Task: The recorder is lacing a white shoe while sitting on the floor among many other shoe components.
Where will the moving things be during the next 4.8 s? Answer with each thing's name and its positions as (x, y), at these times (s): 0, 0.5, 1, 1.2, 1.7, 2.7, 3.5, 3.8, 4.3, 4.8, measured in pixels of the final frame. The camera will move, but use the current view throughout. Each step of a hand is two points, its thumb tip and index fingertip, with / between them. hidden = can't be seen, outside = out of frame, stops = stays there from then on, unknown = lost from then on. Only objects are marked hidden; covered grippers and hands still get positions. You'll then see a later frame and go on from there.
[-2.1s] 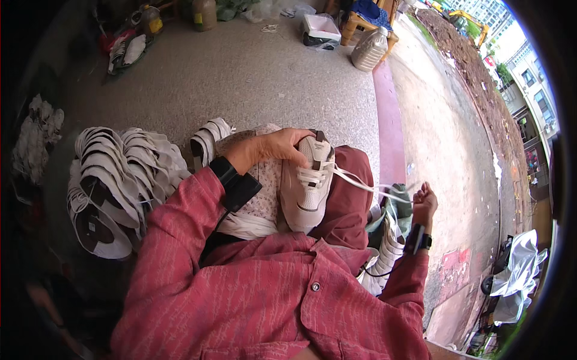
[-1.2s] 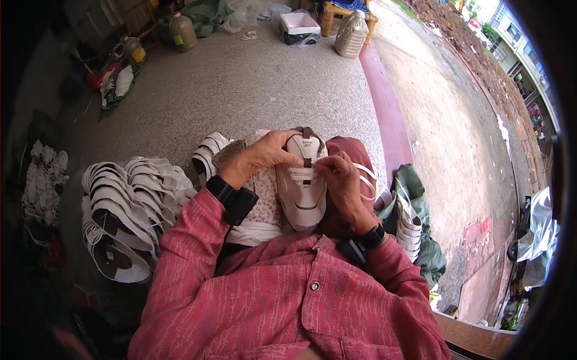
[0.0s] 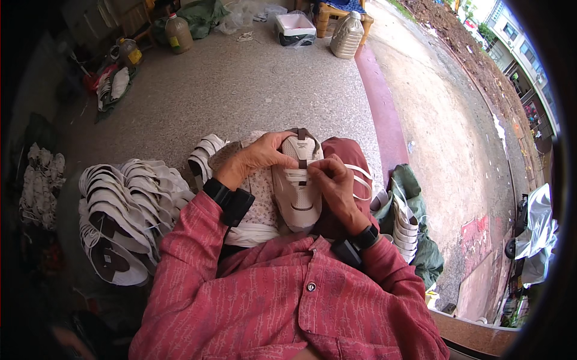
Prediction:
left hand: (298, 166)/(306, 144) (293, 168)/(301, 147) (295, 168)/(303, 145) (293, 167)/(297, 140) (289, 170)/(288, 162) (157, 178)/(158, 176) (251, 157)/(265, 160) (187, 162)/(194, 155) (147, 181)/(147, 170) (162, 162)/(168, 152)
right hand: (312, 171)/(314, 169) (311, 169)/(307, 164) (310, 163)/(311, 162) (307, 169)/(308, 165) (303, 169)/(305, 164) (344, 171)/(342, 169) (346, 152)/(337, 153) (395, 154)/(396, 158) (427, 180)/(425, 171) (422, 175)/(418, 171)

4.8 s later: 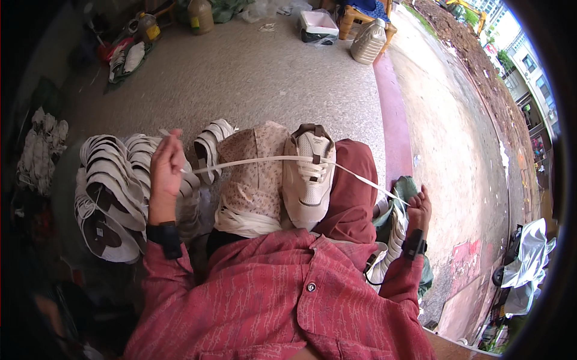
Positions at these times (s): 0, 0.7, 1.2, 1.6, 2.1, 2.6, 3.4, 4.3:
white sneaker with brown trim: (308, 178) (308, 178) (307, 176) (303, 185) (292, 177) (304, 180) stops
white flat shoelace: (311, 162) (308, 165) (310, 162) (306, 173) (290, 169) (294, 161) (303, 160) (312, 164)
left hand: (171, 140)/(177, 131) (284, 161)/(281, 164) (290, 151)/(281, 158) (285, 159)/(288, 143) (269, 159)/(274, 149) (284, 159)/(285, 148) (292, 166)/(288, 163) (297, 167)/(287, 168)
right hand: (425, 188)/(421, 184) (335, 163)/(334, 169) (328, 159)/(333, 160) (300, 155)/(296, 151) (277, 147)/(280, 148) (286, 134)/(286, 137) (328, 112)/(326, 117) (319, 155)/(317, 145)

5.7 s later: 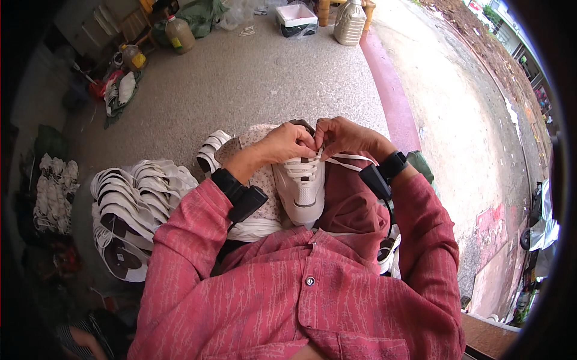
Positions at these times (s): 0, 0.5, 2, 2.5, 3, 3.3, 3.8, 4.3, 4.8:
white flat shoelace: (308, 164) (299, 155) (301, 163) (303, 162) (299, 163) (302, 160) (301, 161) (300, 158) (301, 156)
left hand: (314, 156)/(312, 153) (185, 60)/(181, 61) (286, 171)/(280, 165) (294, 173)/(285, 168) (298, 143)/(296, 132) (302, 149)/(298, 140) (306, 148)/(297, 138) (303, 143)/(299, 148) (229, 155)/(230, 156)
right hand: (322, 160)/(317, 147) (320, 144)/(314, 145) (315, 171)/(324, 157) (312, 172)/(335, 167) (339, 137)/(338, 141) (319, 130)/(315, 129) (309, 123)/(315, 119) (333, 138)/(335, 138) (387, 131)/(381, 131)

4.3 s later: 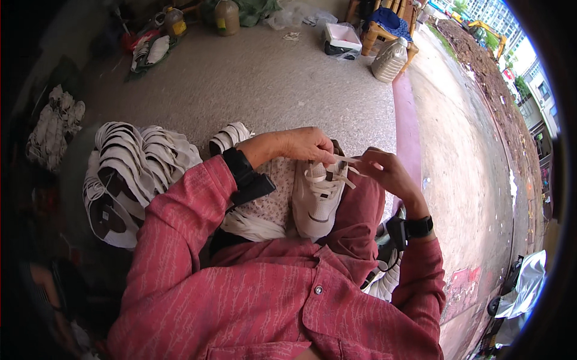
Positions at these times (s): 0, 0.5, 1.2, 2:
left hand: (333, 163)/(326, 165) (259, 150)/(258, 152) (233, 134)/(237, 131) (239, 125)/(247, 120)
right hand: (361, 167)/(362, 167) (404, 174)/(400, 173) (394, 176)/(391, 172) (351, 174)/(345, 182)

